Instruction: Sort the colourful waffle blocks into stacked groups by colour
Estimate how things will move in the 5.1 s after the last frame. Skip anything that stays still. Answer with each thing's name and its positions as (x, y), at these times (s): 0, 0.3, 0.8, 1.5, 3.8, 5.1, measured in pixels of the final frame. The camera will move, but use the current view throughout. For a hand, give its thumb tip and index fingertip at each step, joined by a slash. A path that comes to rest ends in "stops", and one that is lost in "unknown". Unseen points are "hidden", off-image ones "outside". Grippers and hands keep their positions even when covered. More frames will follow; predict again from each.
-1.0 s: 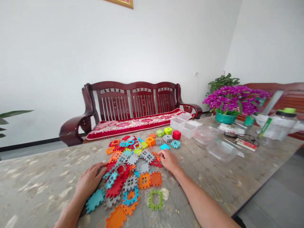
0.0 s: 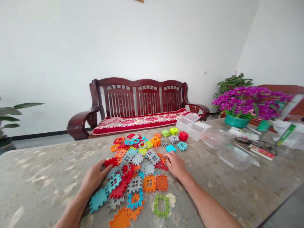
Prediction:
red square waffle block: (111, 162) (109, 161) (106, 160) (110, 158) (104, 175) (104, 175)
left hand: (111, 164)/(109, 166) (110, 164)/(108, 166) (106, 163)/(107, 161) (108, 161)/(115, 156) (140, 137)/(140, 139) (158, 146)/(158, 135)
right hand: (168, 159)/(163, 157) (168, 160)/(163, 158) (168, 160)/(163, 156) (166, 160)/(162, 151) (161, 155)/(157, 155) (162, 157)/(157, 156)

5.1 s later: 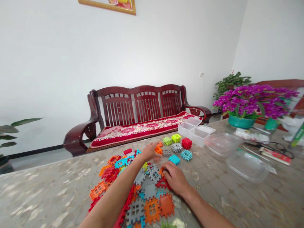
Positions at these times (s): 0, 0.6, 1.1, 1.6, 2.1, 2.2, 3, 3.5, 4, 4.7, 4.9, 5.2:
left hand: (160, 157)/(159, 144) (159, 159)/(161, 144) (156, 158)/(159, 146) stops
right hand: (166, 171)/(160, 170) (166, 172)/(161, 171) (165, 171)/(161, 172) (165, 171)/(161, 172) (166, 172)/(161, 172) (166, 172)/(161, 172) (166, 172)/(160, 171) (168, 171)/(162, 168) (165, 176)/(160, 167) (168, 172)/(162, 164) stops

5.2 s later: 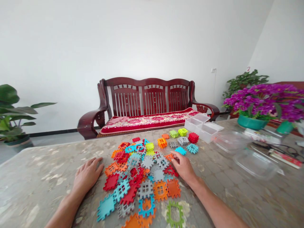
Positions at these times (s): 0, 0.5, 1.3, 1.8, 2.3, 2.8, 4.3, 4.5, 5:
orange triangular waffle block: (170, 157) (165, 159) (165, 162) (164, 161) (164, 161) (165, 161) (167, 168) stops
right hand: (173, 160)/(169, 153) (169, 162)/(165, 156) (168, 166)/(164, 162) (169, 164)/(165, 162) (170, 164)/(165, 162) (170, 164)/(165, 162) (171, 162)/(167, 160) (169, 161)/(164, 158) (153, 152)/(151, 152)

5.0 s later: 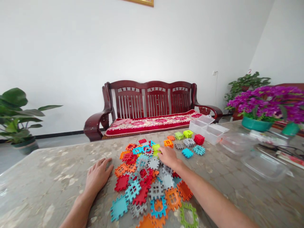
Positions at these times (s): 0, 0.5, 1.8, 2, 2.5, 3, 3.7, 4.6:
lime green waffle block: (156, 153) (157, 154) (175, 158) (175, 159) (175, 160) (175, 159) (176, 161) (190, 137)
right hand: (160, 153)/(158, 153) (162, 151)/(158, 148) (176, 161)/(174, 153) (178, 162)/(174, 152) (180, 165)/(175, 155) (177, 163)/(175, 153) (183, 166)/(177, 154) (193, 141)/(193, 132)

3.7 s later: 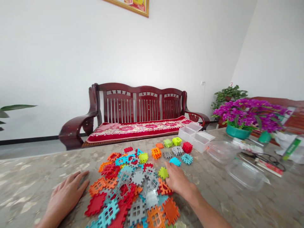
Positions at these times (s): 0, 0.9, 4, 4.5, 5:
lime green waffle block: (163, 173) (178, 145) (173, 140) (173, 139) (175, 140)
right hand: (170, 178)/(165, 164) (181, 149)/(182, 140) (176, 146)/(171, 139) (178, 145)/(172, 142) (176, 141)/(171, 134)

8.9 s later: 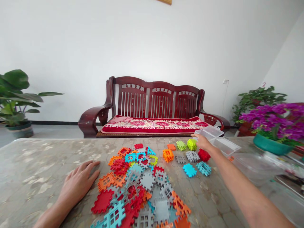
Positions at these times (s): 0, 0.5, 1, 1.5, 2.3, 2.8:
lime green open-frame waffle block: (153, 160) (153, 160) (140, 164) hidden hidden (161, 168)
right hand: (197, 144)/(190, 136) (152, 161)/(143, 159) (144, 162)/(137, 165) (139, 165)/(136, 164) unknown

